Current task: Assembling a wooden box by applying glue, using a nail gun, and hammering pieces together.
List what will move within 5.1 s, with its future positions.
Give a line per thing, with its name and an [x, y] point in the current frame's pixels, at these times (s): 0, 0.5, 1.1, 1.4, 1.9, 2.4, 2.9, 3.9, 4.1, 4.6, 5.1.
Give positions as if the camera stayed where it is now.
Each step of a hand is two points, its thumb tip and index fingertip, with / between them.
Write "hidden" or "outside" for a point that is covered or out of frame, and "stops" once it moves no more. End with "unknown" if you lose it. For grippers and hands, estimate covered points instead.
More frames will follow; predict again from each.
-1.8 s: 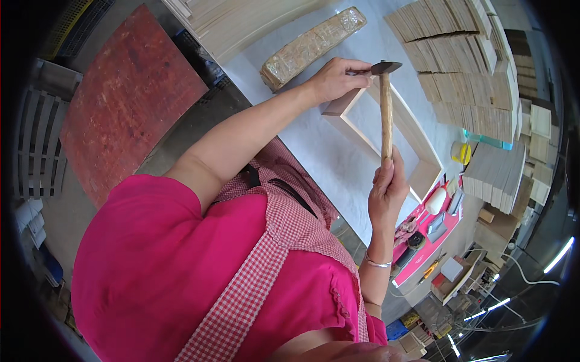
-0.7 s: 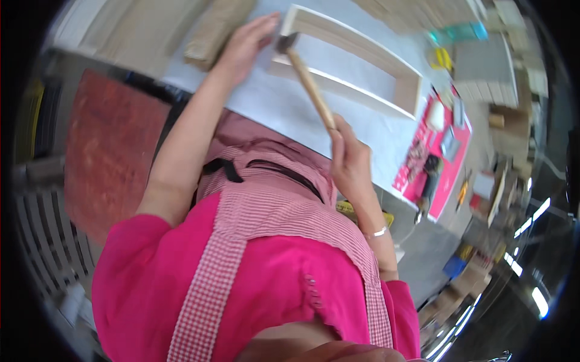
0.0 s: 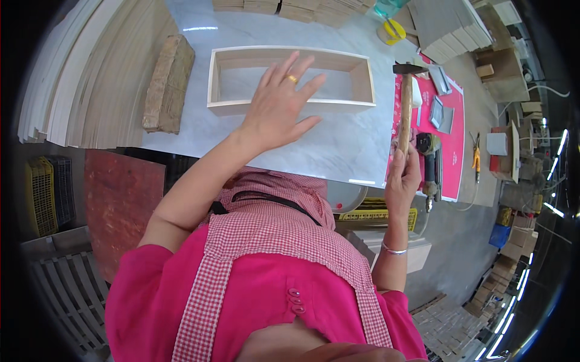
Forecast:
wooden-handled hammer: [405, 113] [463, 143] [459, 157] [457, 163] stops
rectangular wooden box frame: [292, 80] [292, 79] [289, 81] [290, 78] [299, 89] [305, 85] [308, 73] [287, 92] stops
white glue bottle with red nozzle: [415, 91] [415, 91] [415, 91] [410, 86] [439, 96] [455, 133] [422, 123] [301, 100] [240, 114] [205, 121] [205, 99]
left hand: [314, 112]/[322, 77] [292, 117]/[298, 97] [297, 155]/[292, 150] [273, 102]/[262, 94] [281, 57]/[270, 69] [283, 60]/[276, 72] [304, 42]/[292, 51] [294, 131]/[301, 112] [287, 142]/[300, 124] stops
right hand: [398, 151]/[399, 142] [455, 159]/[457, 160] [451, 117]/[460, 114] [402, 90]/[418, 92] [442, 96]/[436, 99] [468, 139]/[454, 123] [458, 126]/[438, 112] [376, 84]/[369, 73] [310, 86]/[323, 70] [273, 101]/[290, 76] [271, 82]/[291, 58]

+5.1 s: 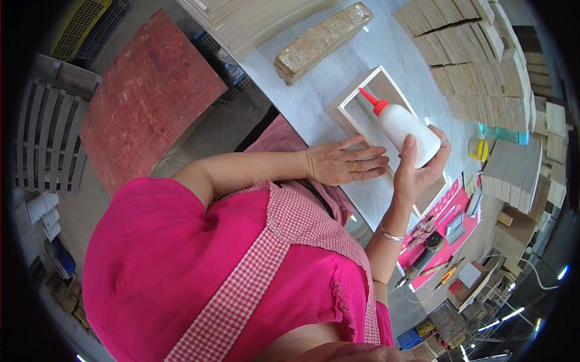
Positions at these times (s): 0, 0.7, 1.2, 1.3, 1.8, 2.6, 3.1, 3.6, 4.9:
white glue bottle with red nozzle: [406, 133] [423, 116] [437, 149] [439, 157] [446, 193] [446, 223] [427, 249] [392, 164] [420, 230]
left hand: [361, 174]/[384, 171] [359, 174]/[382, 170] [357, 172]/[379, 168] [356, 172]/[378, 168] [350, 168]/[373, 164] [349, 164]/[372, 161] [350, 163]/[374, 159] [351, 175]/[371, 170] [348, 171]/[362, 169]
right hand: [410, 134]/[432, 129] [426, 115]/[446, 116] [444, 150]/[457, 153] [446, 158]/[460, 161] [451, 195]/[462, 199] [453, 225]/[459, 230] [434, 251]/[443, 255] [400, 172]/[417, 165] [429, 234]/[435, 234]

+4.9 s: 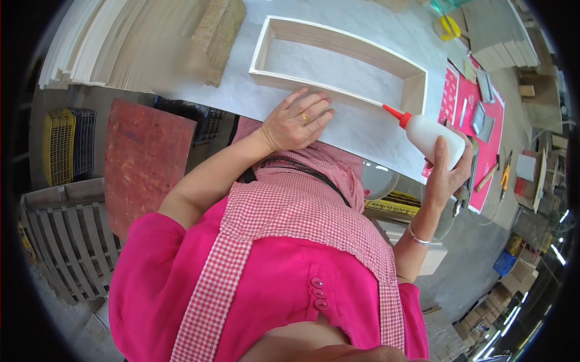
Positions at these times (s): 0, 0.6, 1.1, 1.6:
white glue bottle with red nozzle: [432, 139] [454, 159] [458, 117] [445, 87]
left hand: [320, 125]/[329, 114] [318, 125]/[327, 114] [313, 129]/[322, 117] [307, 132]/[315, 119]
right hand: [440, 136]/[450, 133] [464, 156]/[471, 157] [463, 119]/[468, 128] [458, 85]/[461, 94]

